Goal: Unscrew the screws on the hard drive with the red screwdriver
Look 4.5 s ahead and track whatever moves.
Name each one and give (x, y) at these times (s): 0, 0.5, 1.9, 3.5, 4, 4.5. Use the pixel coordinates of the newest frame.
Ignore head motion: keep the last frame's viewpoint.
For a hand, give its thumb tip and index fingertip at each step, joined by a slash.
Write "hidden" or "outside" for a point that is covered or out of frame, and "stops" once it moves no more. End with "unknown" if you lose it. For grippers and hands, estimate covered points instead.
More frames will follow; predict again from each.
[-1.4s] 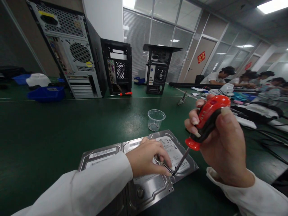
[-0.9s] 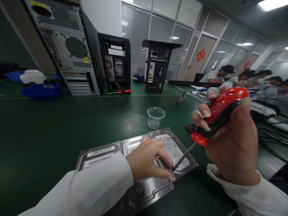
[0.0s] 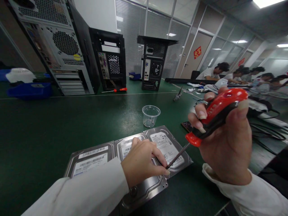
red and black screwdriver: (212, 119) (209, 119) (207, 120) (208, 122) (203, 123) (204, 124)
left hand: (170, 178)/(167, 170) (170, 177)/(169, 171) (161, 152)/(164, 151) unknown
right hand: (246, 105)/(227, 95) (235, 105)/(226, 94) (232, 102)/(214, 92) (241, 108)/(220, 93) (226, 109)/(213, 95) (225, 109)/(213, 95)

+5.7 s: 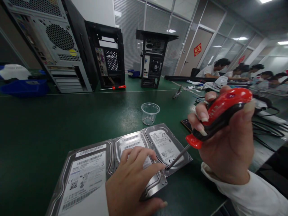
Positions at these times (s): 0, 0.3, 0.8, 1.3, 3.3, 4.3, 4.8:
red and black screwdriver: (213, 120) (212, 121) (213, 120) (215, 118) (199, 130) (218, 138) (202, 129)
left hand: (155, 203)/(166, 168) (152, 201)/(167, 170) (148, 194)/(168, 171) (148, 195)/(167, 170) (161, 199)/(167, 170) (156, 194)/(165, 169) (157, 198)/(165, 169)
right hand: (254, 103)/(229, 90) (252, 104)/(228, 91) (252, 105)/(228, 91) (252, 103)/(229, 89) (218, 125)/(215, 87) (205, 155)/(211, 114) (209, 131)/(203, 101)

